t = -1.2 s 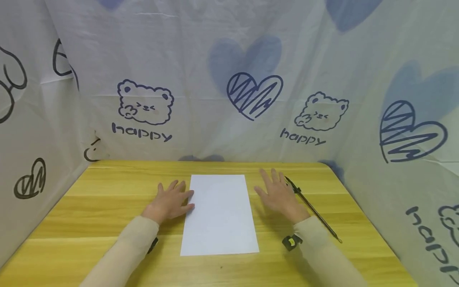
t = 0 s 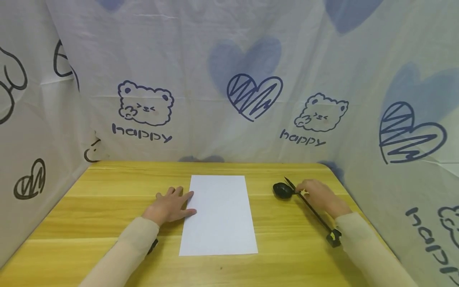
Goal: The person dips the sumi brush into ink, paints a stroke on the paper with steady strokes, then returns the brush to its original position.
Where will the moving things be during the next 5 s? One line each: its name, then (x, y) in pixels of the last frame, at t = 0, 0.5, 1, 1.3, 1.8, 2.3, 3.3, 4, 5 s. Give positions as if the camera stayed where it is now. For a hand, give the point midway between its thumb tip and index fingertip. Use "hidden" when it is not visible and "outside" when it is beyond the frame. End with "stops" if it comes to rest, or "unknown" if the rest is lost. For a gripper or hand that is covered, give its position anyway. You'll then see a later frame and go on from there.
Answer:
black sumi calligraphy brush: (310, 206) (310, 207) (310, 207) (309, 207) (298, 198) (290, 182) (284, 158) (293, 156) (299, 159)
right hand: (295, 191) (296, 196) (294, 197) (294, 196) (290, 187) (282, 175) (273, 162) (282, 161) (289, 162)

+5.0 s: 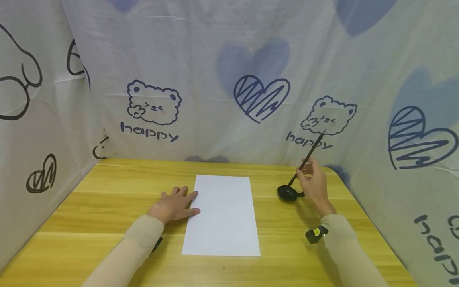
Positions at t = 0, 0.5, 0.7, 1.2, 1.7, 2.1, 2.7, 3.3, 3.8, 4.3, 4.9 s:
black sumi calligraphy brush: (305, 162) (304, 164) (305, 165) (307, 162) (305, 164) (304, 164) (305, 163) (305, 165) (306, 165) (305, 162) (279, 159)
right hand: (294, 164) (294, 170) (295, 170) (296, 167) (295, 168) (294, 168) (295, 167) (295, 168) (296, 169) (294, 165) (270, 162)

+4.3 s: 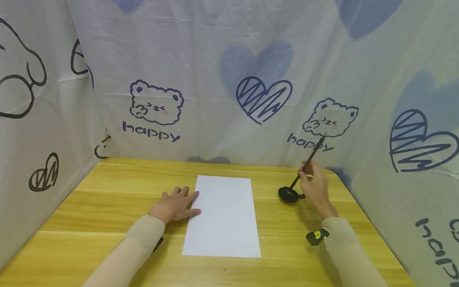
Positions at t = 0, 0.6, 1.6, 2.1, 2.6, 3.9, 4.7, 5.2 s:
black sumi calligraphy brush: (306, 163) (281, 160) (259, 164) (244, 166) (234, 169) (223, 175) stops
right hand: (295, 166) (271, 164) (251, 167) (236, 170) (227, 173) (216, 177) stops

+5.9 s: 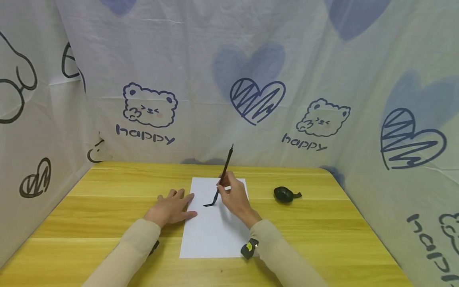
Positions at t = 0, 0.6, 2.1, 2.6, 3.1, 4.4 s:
black sumi calligraphy brush: (222, 177) (228, 176) (239, 175) (240, 175) (241, 175) (245, 173)
right hand: (217, 180) (223, 179) (234, 177) (234, 177) (235, 177) (239, 175)

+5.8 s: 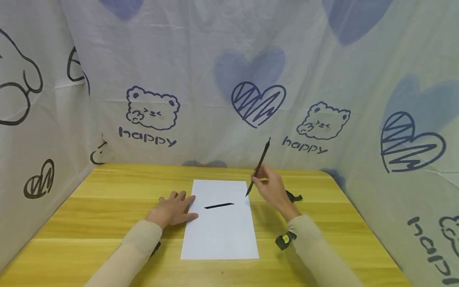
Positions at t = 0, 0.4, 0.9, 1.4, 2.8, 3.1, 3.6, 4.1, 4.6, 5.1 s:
black sumi calligraphy brush: (257, 169) (267, 168) (276, 171) (280, 177) (298, 214) (300, 216) (303, 218) (303, 220) stops
right hand: (250, 174) (259, 172) (269, 174) (274, 179) (290, 204) (292, 206) (295, 209) (294, 211) (292, 206) (275, 194)

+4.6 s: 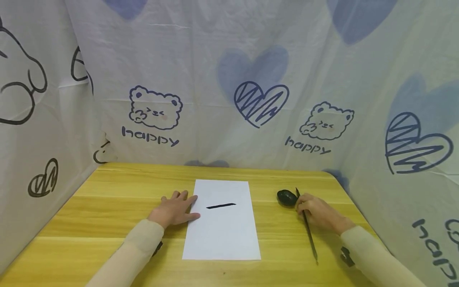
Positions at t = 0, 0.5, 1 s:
right hand: (295, 207) (277, 195) unknown

